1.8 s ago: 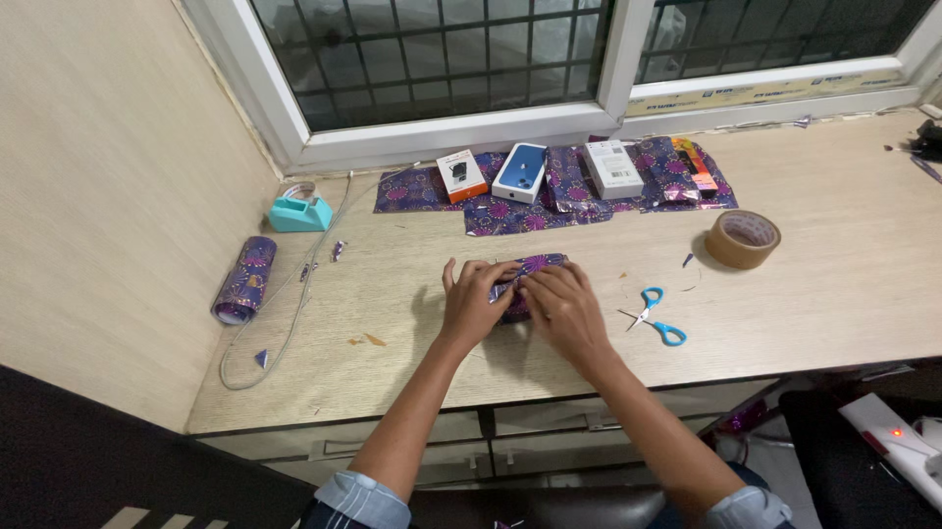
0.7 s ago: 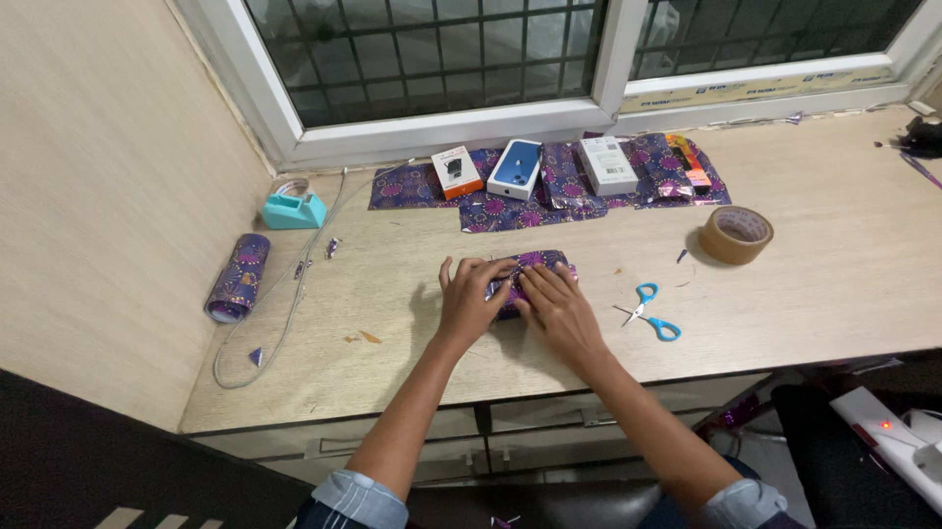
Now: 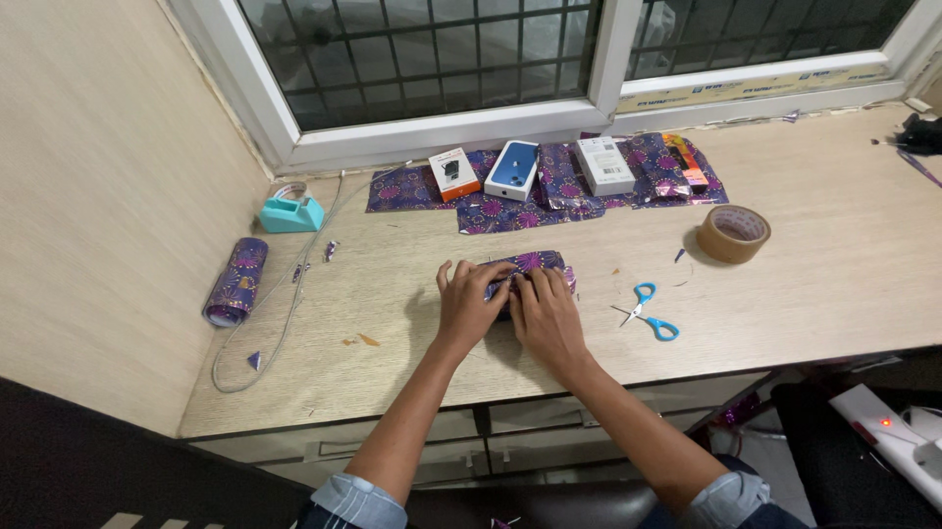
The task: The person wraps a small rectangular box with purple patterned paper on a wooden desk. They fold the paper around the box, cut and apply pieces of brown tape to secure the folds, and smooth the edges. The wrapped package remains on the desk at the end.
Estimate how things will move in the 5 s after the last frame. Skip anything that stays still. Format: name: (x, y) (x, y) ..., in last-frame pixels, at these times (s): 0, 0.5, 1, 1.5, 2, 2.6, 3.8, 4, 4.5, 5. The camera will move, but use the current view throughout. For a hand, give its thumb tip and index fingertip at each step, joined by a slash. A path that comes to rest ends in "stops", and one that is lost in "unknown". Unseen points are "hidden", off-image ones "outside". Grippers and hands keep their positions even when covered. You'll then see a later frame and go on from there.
purple patterned wrapping paper sheet: (524, 278) (517, 275) (516, 276) (514, 287) (513, 289) (521, 289) (517, 286) (517, 286) (516, 286) (506, 283)
left hand: (509, 284)/(512, 269) (504, 293)/(507, 273) (497, 304)/(502, 272) (490, 295)/(488, 271) (497, 299)/(504, 283) (499, 306)/(509, 285) (514, 316)/(512, 285) (519, 316)/(513, 288) (521, 321)/(516, 287) (513, 328)/(505, 281)
right hand: (513, 296)/(521, 274) (512, 286)/(516, 279) (510, 291)/(513, 282) (523, 295)/(518, 273) (546, 302)/(527, 265) (596, 275)/(585, 267) (507, 321)/(525, 279) (508, 319)/(526, 282) (555, 291)/(561, 252) (725, 272)/(750, 233)

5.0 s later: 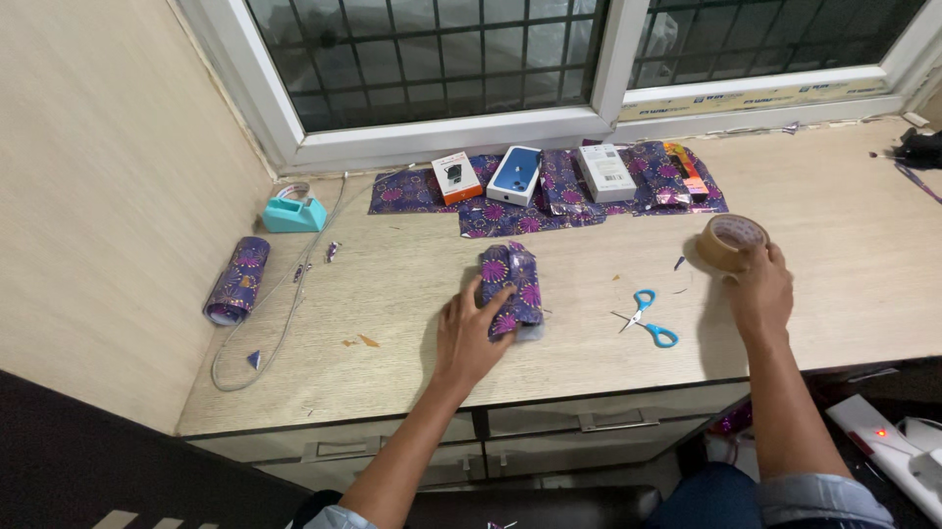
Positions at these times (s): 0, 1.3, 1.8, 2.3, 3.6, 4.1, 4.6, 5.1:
purple patterned wrapping paper sheet: (511, 289) (432, 267) (433, 265) (422, 276) stops
brown tape roll: (732, 244) (534, 281) (535, 280) (532, 278) (526, 296) stops
left hand: (517, 335)/(510, 288) (440, 305)/(430, 265) (441, 307)/(431, 260) (516, 329)/(516, 286) (511, 331)/(514, 304) (497, 322)/(515, 316) (500, 329)/(519, 320) (508, 336)/(528, 325)
right hand: (728, 284)/(754, 246) (540, 315)/(550, 283) (549, 308)/(548, 283) (551, 306)/(547, 281) (601, 280)/(607, 278) (594, 286)/(598, 277) (589, 289)/(595, 281) (553, 304)/(557, 277)

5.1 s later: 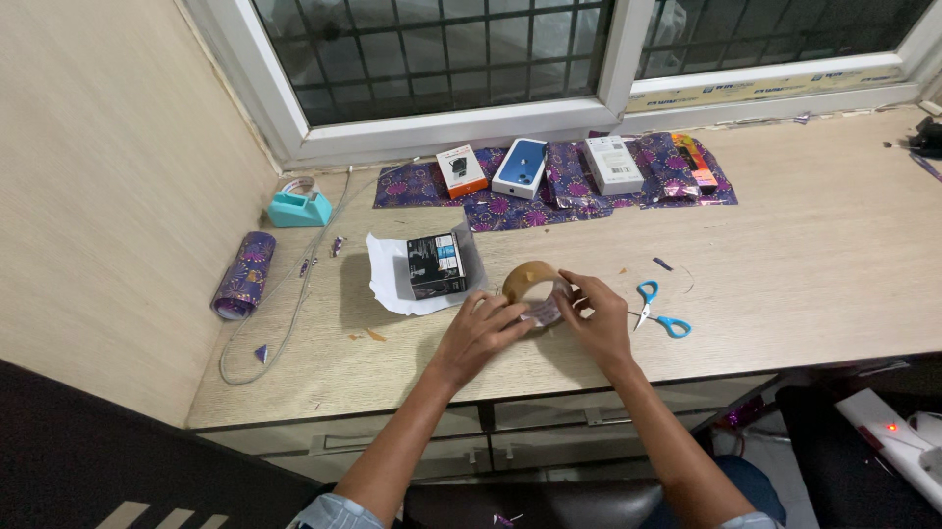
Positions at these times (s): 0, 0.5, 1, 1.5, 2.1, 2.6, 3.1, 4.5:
brown tape roll: (536, 294) (536, 308) (532, 306) (528, 306) (531, 304) (531, 305) (528, 313) (556, 299)
left hand: (512, 332)/(532, 321) (538, 352)/(521, 305) (534, 348)/(514, 307) (534, 347)/(514, 304) (533, 346)/(513, 306) (534, 347)/(512, 299) stops
right hand: (558, 299)/(561, 272) (564, 309)/(559, 270) (545, 313)/(549, 288) (546, 303)/(548, 292) (550, 285)/(550, 278) (550, 286)/(551, 279) (540, 291)/(541, 287) (568, 263)/(569, 260)

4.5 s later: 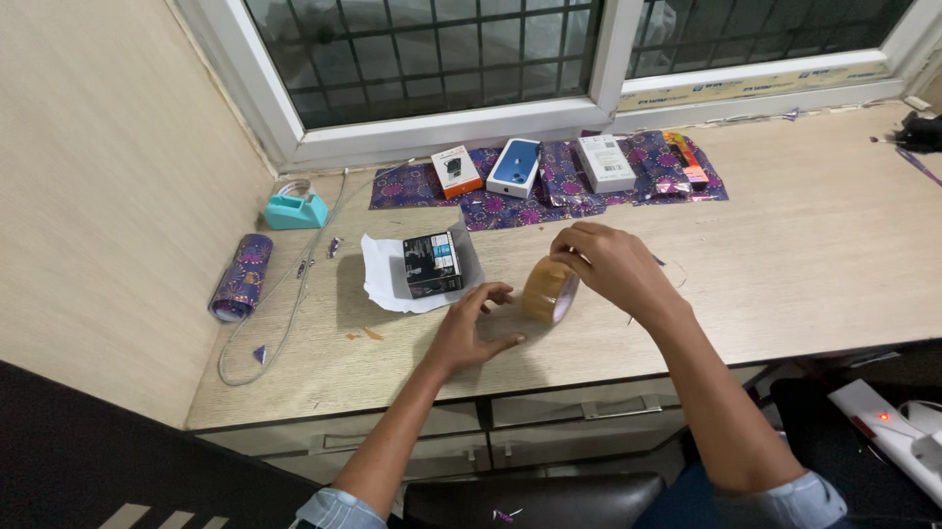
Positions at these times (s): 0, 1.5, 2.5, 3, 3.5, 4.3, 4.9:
brown tape roll: (549, 292) (526, 298) (529, 304) stops
blue-handled scissors: (648, 303) (648, 303) (648, 303) (659, 309) (660, 312) (667, 312) (615, 299)
left hand: (528, 344)/(511, 292) (528, 266)/(526, 259) (537, 264)/(536, 260) (538, 270)/(538, 266) stops
right hand: (561, 256)/(561, 253) (525, 331)/(537, 311) (662, 299)/(629, 273) (663, 330)/(640, 296) (672, 328)/(653, 306) (677, 322)/(657, 296) (627, 311)/(607, 288)

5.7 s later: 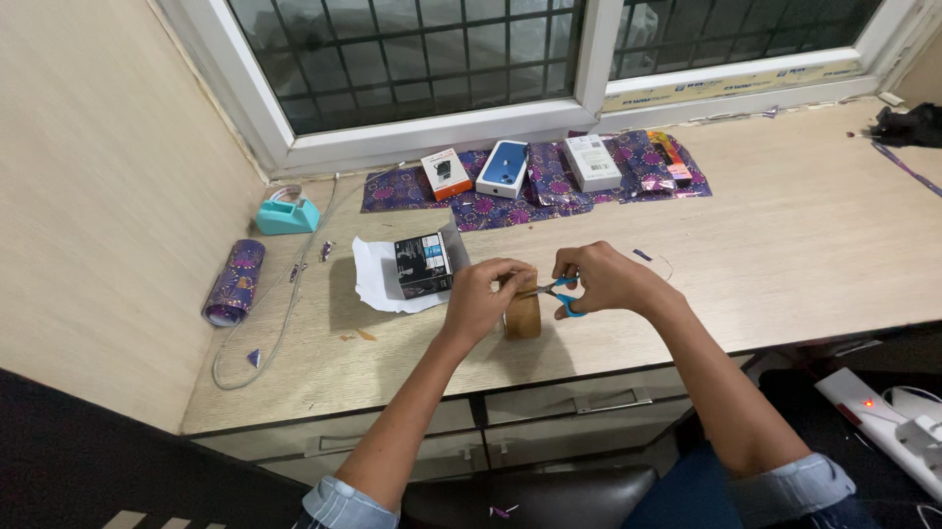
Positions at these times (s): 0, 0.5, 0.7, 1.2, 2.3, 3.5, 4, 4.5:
brown tape roll: (521, 310) (523, 311) (523, 312) (524, 311) (523, 311) (593, 246) (633, 220) (637, 219)
blue-handled scissors: (556, 294) (560, 294) (559, 293) (561, 293) (682, 286) (676, 278) stops
small piece of brown tape: hidden hidden hidden hidden (528, 272) (496, 287) (507, 298) (506, 296)
left hand: (531, 277)/(533, 272) (533, 276)/(533, 272) (533, 275)/(535, 271) (534, 275)/(533, 272) (528, 261)/(531, 261) (491, 284)/(496, 292) (502, 289)/(505, 302) (497, 287)/(500, 302)
right hand: (560, 320)/(565, 281) (565, 312)/(569, 289) (567, 313)/(572, 290) (565, 312)/(573, 292) (682, 313)/(697, 294) (586, 274)/(589, 263) (622, 241)/(636, 229) (514, 314)/(523, 295)

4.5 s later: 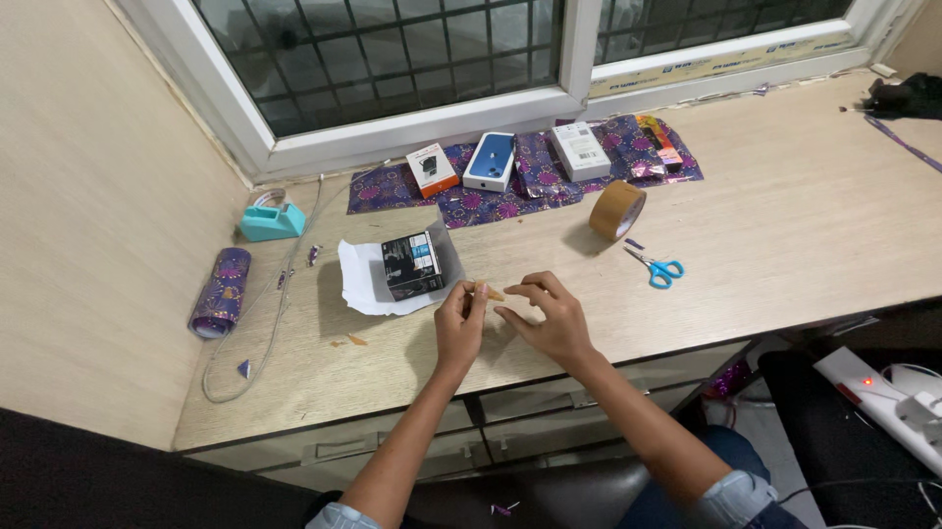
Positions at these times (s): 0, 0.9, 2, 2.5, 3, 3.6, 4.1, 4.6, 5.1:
purple patterned wrapping paper sheet: (399, 272) (399, 272) (399, 272) (399, 272) (399, 272) (399, 272) (405, 269) (486, 266) (492, 270)
small black box: (412, 266) (412, 266) (412, 266) (412, 266) (412, 266) (412, 266) (421, 266) (490, 272) (498, 273)
small piece of brown tape: (493, 294) (488, 301) (483, 298) (488, 304) (483, 309) (541, 230) (538, 232) (580, 223) (571, 216)
left hand: (484, 286)/(487, 300) (477, 289)/(482, 301) (474, 287)/(486, 312) (479, 290)/(496, 309) (470, 300)/(469, 285) (470, 290)/(416, 264) (457, 290)/(428, 256) (479, 322)/(484, 278) (492, 306)/(476, 269)
right hand: (501, 312)/(510, 292) (502, 316)/(496, 306) (501, 312)/(492, 296) (504, 314)/(497, 306) (506, 318)/(496, 310) (526, 295)/(551, 235) (524, 295)/(549, 237) (548, 291)/(587, 228) (539, 269)/(581, 221)

